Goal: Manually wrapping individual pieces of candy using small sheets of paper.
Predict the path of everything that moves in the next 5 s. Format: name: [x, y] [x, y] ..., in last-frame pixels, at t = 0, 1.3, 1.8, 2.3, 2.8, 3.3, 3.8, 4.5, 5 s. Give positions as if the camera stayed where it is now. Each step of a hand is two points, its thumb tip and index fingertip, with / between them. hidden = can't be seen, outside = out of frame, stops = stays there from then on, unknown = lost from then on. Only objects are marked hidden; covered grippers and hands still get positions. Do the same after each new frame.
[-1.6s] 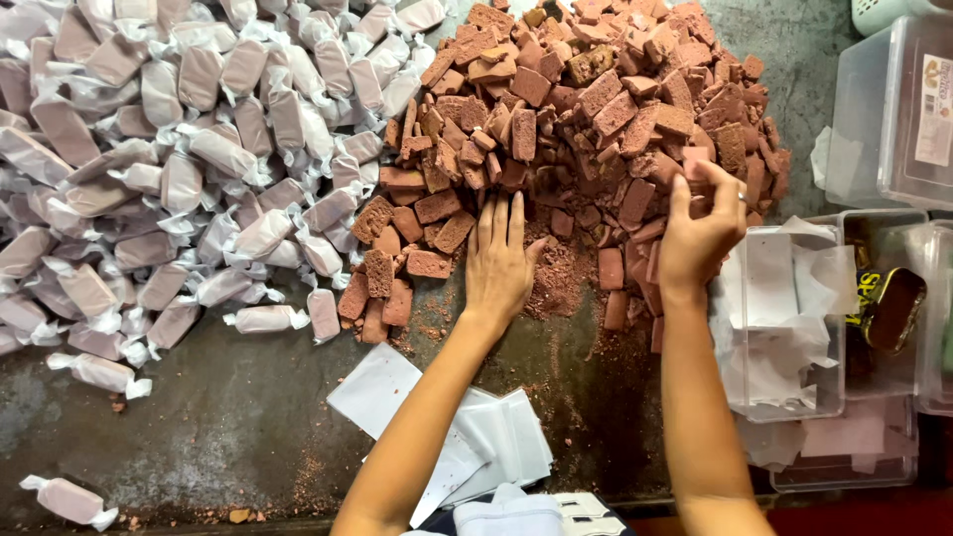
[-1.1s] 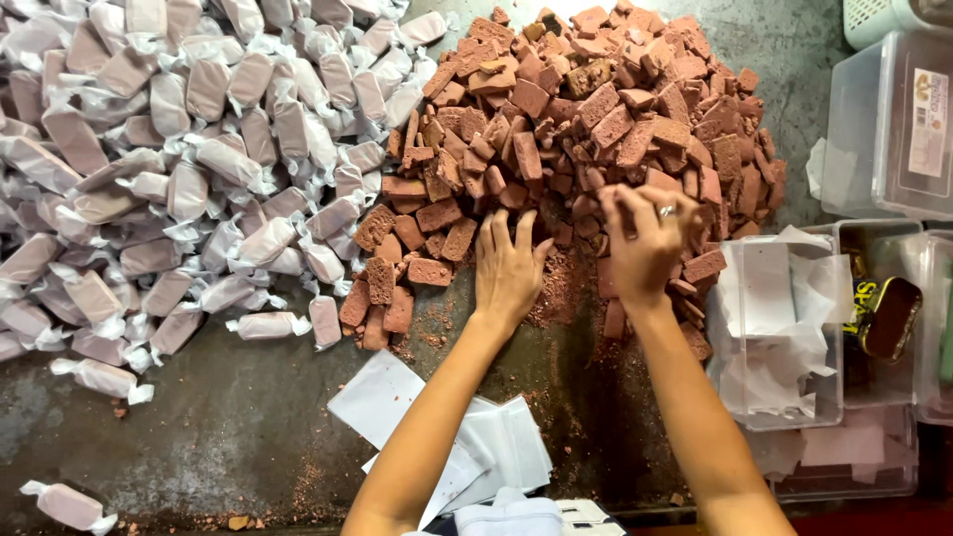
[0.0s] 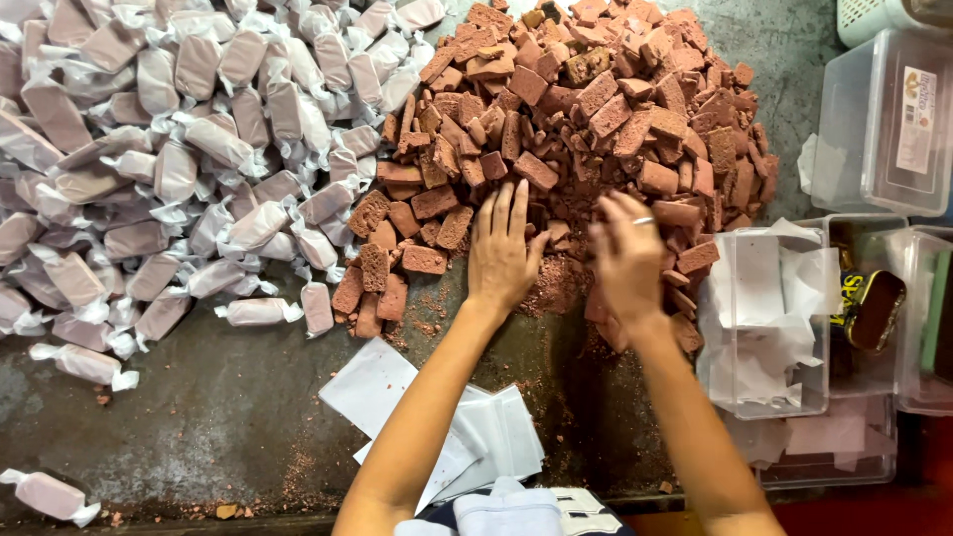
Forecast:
handful of broken candy pieces: hidden [530, 291] [531, 296] [531, 296] [537, 291] [553, 286] [717, 450] hidden hidden
rectangular brown candy: hidden hidden [577, 329] [616, 310] hidden hidden hidden hidden hidden
left hand: [547, 231]/[526, 185] [495, 258]/[519, 231] [503, 298]/[514, 255] [459, 283]/[485, 239] [530, 291]/[522, 237] [551, 274]/[558, 249] [714, 414]/[734, 427] [742, 513]/[789, 497] [486, 363]/[463, 281]
right hand: [597, 224]/[601, 199] [607, 284]/[596, 260] [565, 350]/[590, 315] [633, 322]/[638, 299] [619, 309]/[615, 293] [580, 263]/[568, 246] [772, 436]/[737, 400] outside [489, 360]/[553, 294]

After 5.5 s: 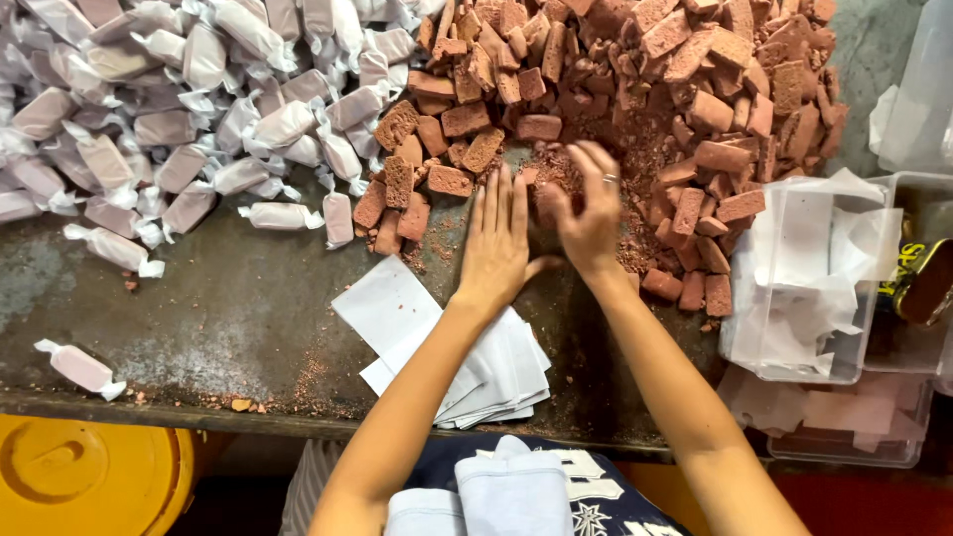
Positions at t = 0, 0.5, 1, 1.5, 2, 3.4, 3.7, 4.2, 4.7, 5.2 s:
handful of candy crumbs and fragments: hidden [540, 197] [540, 197] [540, 197] [540, 197] [540, 197] [540, 197] [540, 197] [530, 205] [541, 238]
left hand: [557, 264]/[520, 177] [578, 240]/[540, 152] [576, 248]/[543, 147] [575, 233]/[545, 144] [578, 232]/[545, 149] [574, 229]/[545, 149] [574, 229]/[545, 148] [574, 229]/[545, 148] [575, 226]/[550, 146] [573, 260]/[561, 172]
right hand: [549, 183]/[574, 142] [594, 174]/[613, 145] [600, 186]/[594, 154] [584, 183]/[573, 170] [709, 105]/[709, 100] [768, 124]/[767, 130] [623, 139]/[630, 120] [654, 88]/[653, 84] [570, 204]/[573, 170] [605, 228]/[611, 190]

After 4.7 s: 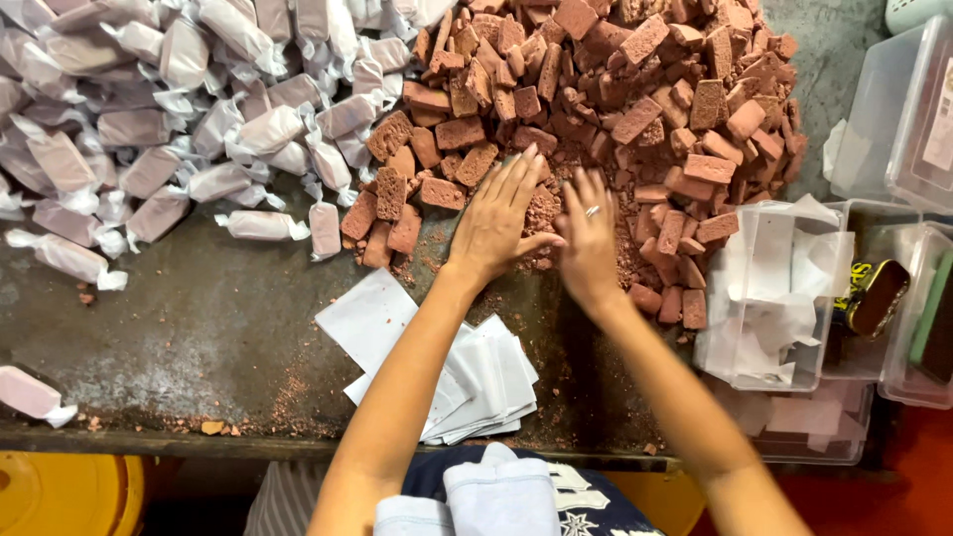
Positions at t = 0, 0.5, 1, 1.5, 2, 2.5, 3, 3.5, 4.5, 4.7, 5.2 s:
stack of white wrapping papers: [474, 380] [474, 380] [474, 380] [474, 380] [474, 380] [474, 380] [474, 380] [474, 380] [474, 380] [474, 380] [453, 389]
white paper sheet: [365, 314] [365, 314] [365, 314] [365, 314] [365, 314] [365, 314] [365, 314] [365, 314] [405, 323] [394, 330] [468, 366]
handful of candy crumbs and fragments: [545, 220] [553, 252] [545, 276] [570, 251] [606, 278] outside hidden hidden hidden hidden hidden
left hand: [567, 237]/[544, 158] [565, 270]/[555, 184] [560, 241]/[556, 198] [580, 248]/[581, 226] [574, 225]/[600, 242] [791, 519]/outside outside/[834, 521] [498, 269]/[494, 236] [387, 329]/[362, 320] [386, 324]/[358, 314] [408, 381]/[373, 328]
right hand: [562, 215]/[565, 182] [594, 239]/[602, 203] [583, 264]/[623, 228] [539, 256]/[587, 218] [638, 247]/[613, 241] outside outside [662, 383]/[678, 362] [418, 192]/[410, 158] [506, 240]/[495, 200] [498, 385]/[497, 360]

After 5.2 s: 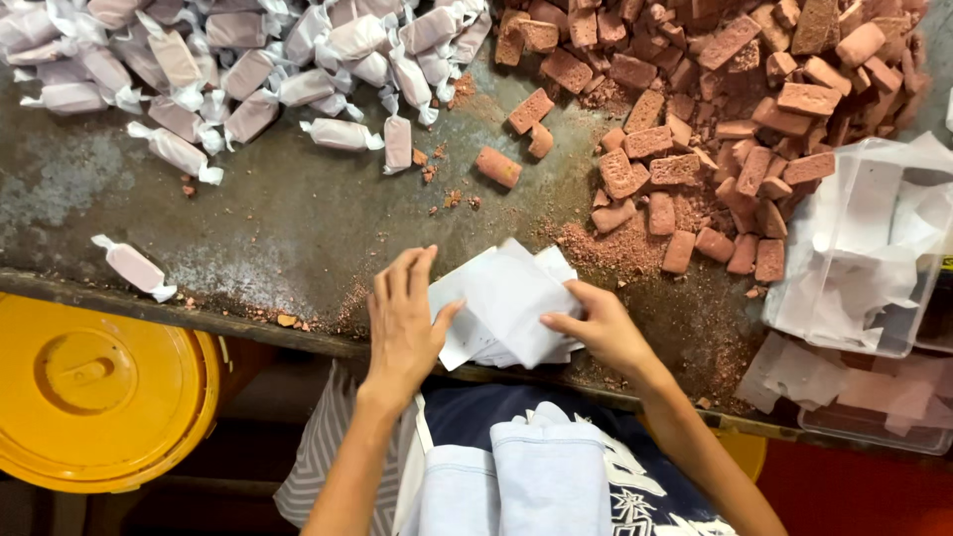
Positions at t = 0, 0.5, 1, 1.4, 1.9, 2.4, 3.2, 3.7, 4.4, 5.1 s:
stack of white wrapping papers: [503, 319] [564, 318] [565, 268] [558, 287] stops
white paper sheet: [518, 302] [686, 299] [572, 312] [563, 284] [560, 285] [568, 288] [569, 289] [571, 294] [601, 255] [549, 292]
translucent paper wrapper: hidden hidden hidden hidden hidden hidden hidden hidden [530, 260] [464, 254]
left hand: [461, 303]/[432, 247] [528, 323]/[536, 255] [526, 242]/[529, 209] [538, 289]/[528, 258] [539, 274]/[530, 275] [553, 280]/[524, 280] [558, 272]/[530, 254] [553, 265]/[532, 271] [556, 269]/[518, 253] [472, 265]/[462, 264]
right hand: [548, 321]/[549, 298] [707, 326]/[714, 312] [610, 317]/[619, 302] [596, 283]/[611, 289] [597, 284]/[617, 272] [623, 274]/[611, 274] [598, 271]/[606, 250] [628, 254]/[621, 281] [625, 250]/[627, 246] [594, 175]/[616, 136]

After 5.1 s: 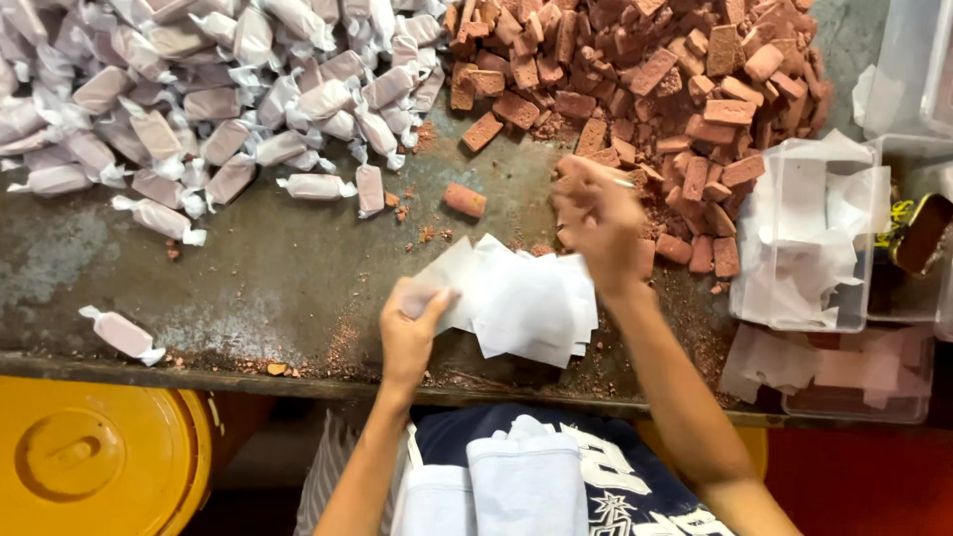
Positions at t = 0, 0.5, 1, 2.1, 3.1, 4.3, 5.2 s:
translucent paper wrapper: [444, 283] [393, 283] [369, 341] [369, 348] [370, 348] [425, 294] [507, 277]
small brown candy fragment: hidden hidden hidden hidden [564, 192] [732, 489] hidden
left hand: [452, 292]/[442, 292] [387, 296]/[377, 294] [375, 354]/[369, 357] [380, 353]/[377, 357] [378, 353]/[376, 357] [435, 304]/[423, 291] [490, 275]/[499, 256]
right hand: [552, 196]/[565, 160] [759, 421]/[752, 396] [482, 81]/[524, 15] [530, 200]/[534, 191] [564, 171]/[552, 165] [750, 503]/[738, 482] [569, 216]/[568, 218]

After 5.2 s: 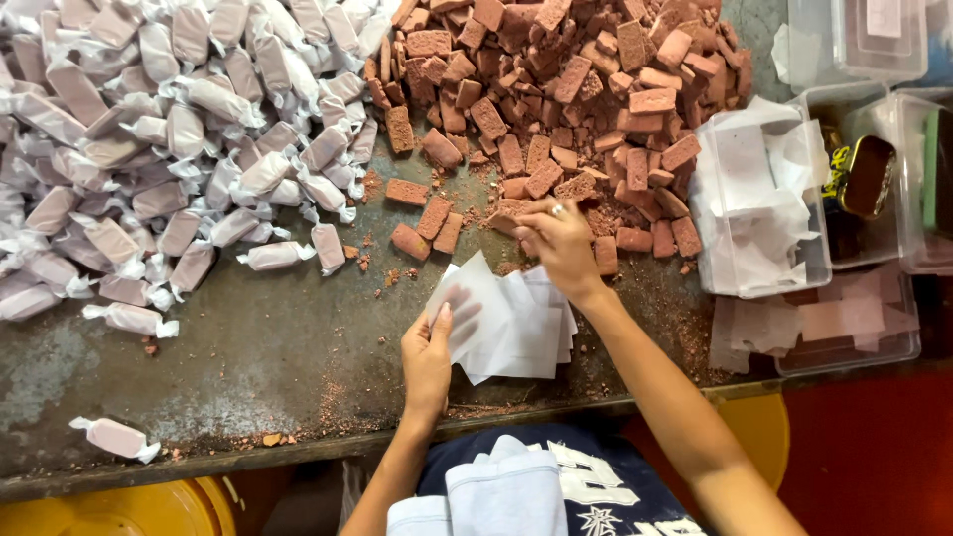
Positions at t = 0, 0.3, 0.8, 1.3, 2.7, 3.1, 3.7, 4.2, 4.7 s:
translucent paper wrapper: [468, 305] [482, 306] [490, 298] [477, 310] [530, 297] [527, 286] [539, 308] [537, 316] [529, 310]
broken brown candy piece: [511, 219] [508, 255] [521, 286] [730, 441] hidden hidden hidden hidden hidden
left hand: [449, 307]/[457, 286] [463, 287]/[483, 277] [515, 295]/[515, 286] [461, 299]/[473, 286] [532, 316]/[516, 277] [512, 291]/[516, 284] [536, 321]/[531, 318] [531, 322]/[525, 306] [531, 336]/[478, 270]
right hand: [517, 233]/[517, 235] [525, 260]/[522, 276] [517, 283]/[521, 298] [733, 435]/[758, 457] [542, 312]/[541, 294] [540, 307]/[536, 283] [550, 313]/[547, 298] [547, 315]/[547, 308] [545, 327]/[566, 329]

